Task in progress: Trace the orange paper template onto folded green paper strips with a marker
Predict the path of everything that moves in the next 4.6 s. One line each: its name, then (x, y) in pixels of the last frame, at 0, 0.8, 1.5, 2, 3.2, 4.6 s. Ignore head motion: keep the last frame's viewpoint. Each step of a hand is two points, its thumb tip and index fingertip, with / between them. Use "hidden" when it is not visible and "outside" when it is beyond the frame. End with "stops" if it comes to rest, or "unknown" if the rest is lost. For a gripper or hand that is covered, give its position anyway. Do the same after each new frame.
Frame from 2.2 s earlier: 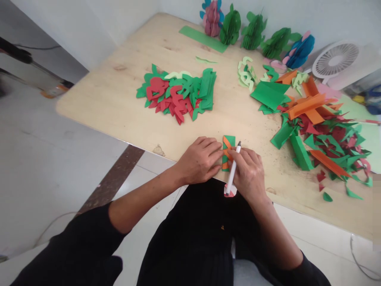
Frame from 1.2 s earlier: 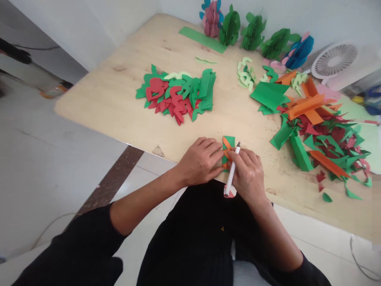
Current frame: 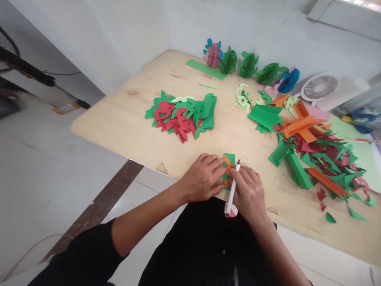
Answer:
white marker pen: (234, 188) (234, 187) (234, 187) (235, 187) (234, 186) (252, 159)
left hand: (226, 183)/(226, 171) (225, 183)/(227, 171) (226, 183)/(226, 171) (218, 177)/(221, 172) (227, 184)/(227, 171) (224, 183)/(228, 168)
right hand: (233, 178)/(227, 171) (233, 178)/(227, 171) (233, 178)/(226, 172) (233, 178)/(227, 172) (232, 178)/(226, 172) (231, 153)/(230, 156)

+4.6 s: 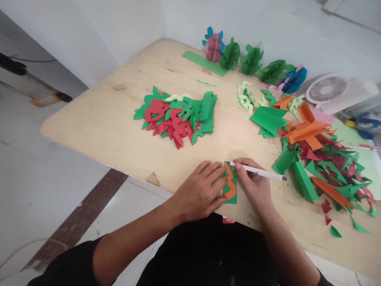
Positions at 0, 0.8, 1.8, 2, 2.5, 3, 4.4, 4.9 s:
white marker pen: (258, 172) (255, 172) (262, 189) (263, 193) (263, 198) (263, 202) (269, 200) (269, 203)
right hand: (235, 164)/(232, 166) (233, 165)/(229, 166) (240, 178)/(236, 177) (241, 181)/(237, 180) (242, 185)/(238, 183) (241, 188)/(237, 187) (244, 190)/(241, 191) (245, 192)/(241, 192)

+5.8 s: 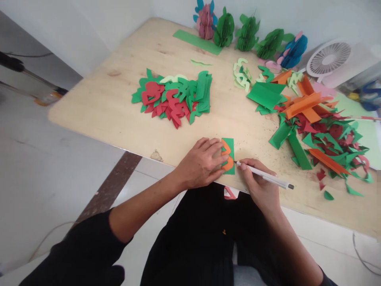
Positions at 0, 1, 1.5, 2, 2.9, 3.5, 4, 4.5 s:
white marker pen: (264, 175) (258, 184) (246, 190) (247, 191) (243, 193) stops
right hand: (242, 165)/(238, 166) (240, 170)/(235, 162) (235, 173)/(230, 166) (236, 173)/(231, 166) (234, 177)/(229, 168) stops

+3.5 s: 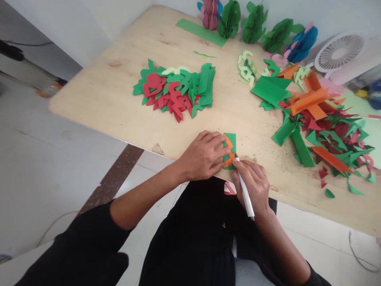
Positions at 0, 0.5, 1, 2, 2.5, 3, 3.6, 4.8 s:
left hand: (224, 162)/(231, 153) (225, 163)/(230, 153) (226, 163)/(229, 153) (222, 162)/(229, 152) (225, 163)/(227, 150) (227, 163)/(228, 150) (225, 162)/(228, 153) (220, 156)/(222, 156)

